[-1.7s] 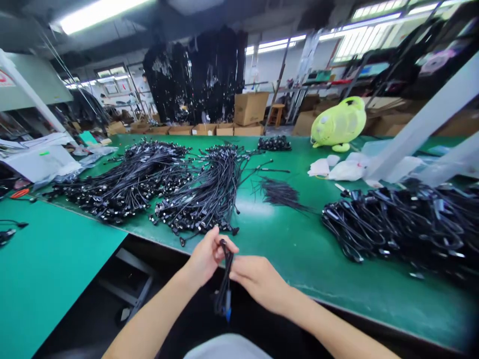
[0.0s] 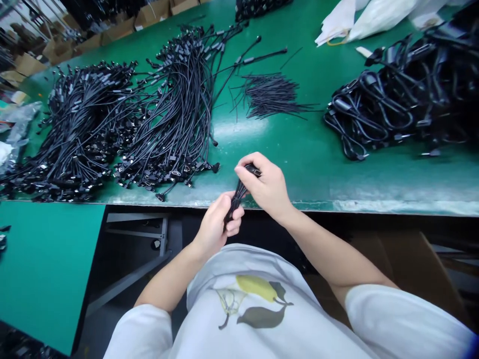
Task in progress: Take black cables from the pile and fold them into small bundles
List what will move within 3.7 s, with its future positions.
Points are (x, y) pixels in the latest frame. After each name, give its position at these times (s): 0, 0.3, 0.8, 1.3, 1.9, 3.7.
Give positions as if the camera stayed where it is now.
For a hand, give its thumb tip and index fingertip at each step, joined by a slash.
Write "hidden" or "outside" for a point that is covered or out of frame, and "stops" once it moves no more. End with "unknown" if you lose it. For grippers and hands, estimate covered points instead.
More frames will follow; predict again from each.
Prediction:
black cable: (239, 192) (257, 180) (256, 187) (254, 168) (233, 171) hidden
left hand: (233, 196)/(243, 197) (234, 203)/(243, 203) (241, 214)/(248, 211) (238, 194)/(240, 196) (222, 163)/(233, 150) (136, 142)/(140, 143)
right hand: (240, 164)/(241, 167) (261, 147)/(263, 153) (253, 149)/(254, 157) (260, 137)/(257, 140) (234, 183)/(228, 173) (251, 104)/(251, 111)

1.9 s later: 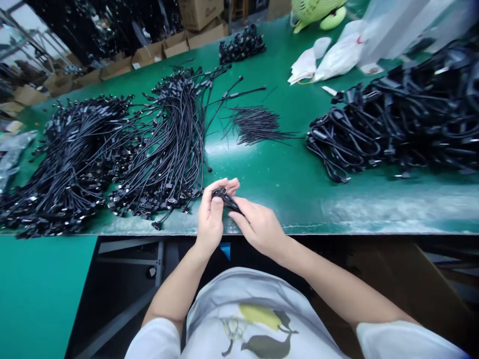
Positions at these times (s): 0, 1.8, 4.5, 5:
black cable: hidden hidden (209, 237) (181, 223)
left hand: (217, 197)/(226, 182) (131, 171)/(135, 171) (177, 251)/(188, 263) (128, 240)/(142, 245)
right hand: (230, 212)/(224, 201) (239, 139)/(240, 143) (262, 282)/(268, 287) (247, 210)/(238, 204)

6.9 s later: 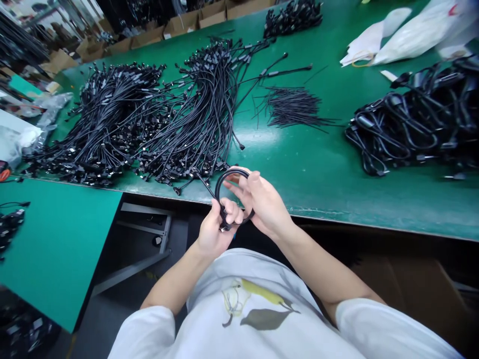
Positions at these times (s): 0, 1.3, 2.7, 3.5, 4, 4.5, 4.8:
black cable: (233, 197) (250, 210) (252, 223) (256, 223) (255, 211) (230, 182) (249, 183)
left hand: (217, 195)/(229, 215) (249, 206)/(258, 211) (256, 221)/(249, 237) (259, 221)/(257, 231) (248, 213)/(244, 222) (233, 180)/(236, 190) (249, 185)/(259, 187)
right hand: (255, 167)/(231, 173) (234, 161)/(236, 173) (258, 223)/(254, 224) (259, 223)/(266, 222) (257, 215)/(264, 213) (297, 114)/(296, 119) (277, 181)/(281, 189)

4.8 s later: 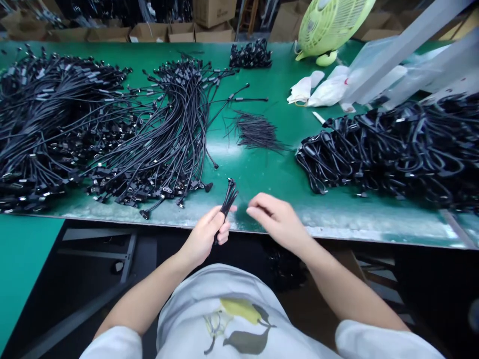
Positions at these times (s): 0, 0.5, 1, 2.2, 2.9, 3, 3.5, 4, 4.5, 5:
black cable: (225, 207) (219, 212) (221, 228) (216, 237) (197, 253) (198, 249) (225, 242) (206, 228) (224, 225) (205, 204)
black twist tie: (246, 210) (219, 221) (220, 229) hidden (197, 250) hidden hidden hidden (224, 225) (206, 206)
left hand: (226, 212)/(234, 211) (220, 217)/(221, 226) (221, 233)/(226, 239) (224, 244)/(223, 243) (194, 212)/(216, 222) (183, 219)/(214, 242) (210, 238)/(224, 224) (212, 226)/(216, 230) (223, 222)/(230, 237) (198, 197)/(213, 208)
right hand: (251, 205)/(254, 213) (232, 230)/(229, 230) (231, 239)/(224, 239) (221, 242)/(231, 238) (203, 247)/(211, 255) (203, 241)/(212, 251) (215, 244)/(226, 253) (229, 224)/(223, 206) (215, 196)/(216, 181) (207, 234)/(215, 202)

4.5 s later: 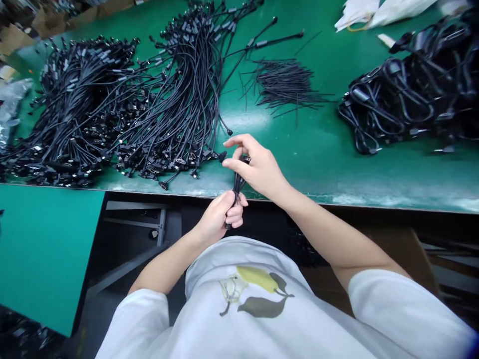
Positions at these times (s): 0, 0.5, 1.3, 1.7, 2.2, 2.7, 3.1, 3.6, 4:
black cable: (237, 189) (218, 171) (211, 181) (209, 180) (214, 172) (209, 172) (208, 168) (239, 178) (240, 178)
black twist tie: (237, 189) (218, 173) (211, 181) (209, 180) (214, 172) (209, 173) hidden hidden hidden
left hand: (235, 186)/(244, 202) (210, 164)/(225, 174) (195, 152)/(206, 149) (188, 148)/(195, 148) (198, 152)/(214, 146) (196, 151)/(210, 151) (204, 153)/(216, 156) (237, 170)/(245, 177) (238, 163)/(244, 179)
right hand: (226, 160)/(227, 145) (220, 200)/(228, 169) (221, 198)/(218, 181) (216, 194)/(222, 183) (228, 177)/(227, 172) (213, 200)/(220, 177) (227, 192)/(226, 177) (236, 144)/(233, 155) (239, 144)/(229, 147)

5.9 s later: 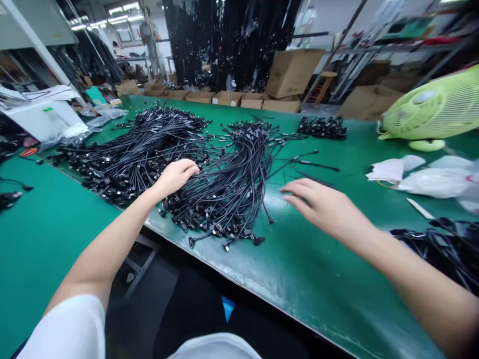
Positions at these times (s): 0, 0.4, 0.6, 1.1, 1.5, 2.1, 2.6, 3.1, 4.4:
black cable: hidden (207, 167) (249, 134) (264, 267) (260, 246) (264, 288) (281, 279) (277, 274) (297, 299)
left hand: (199, 169)/(200, 174) (173, 193)/(175, 209) (152, 200)/(149, 212) (227, 250)/(231, 249) (218, 246)/(231, 258) (261, 263)/(263, 259) (270, 261)/(274, 292) (271, 275)/(268, 284) (304, 300)/(304, 312)
right hand: (288, 197)/(281, 189) (235, 151)/(235, 157) unknown

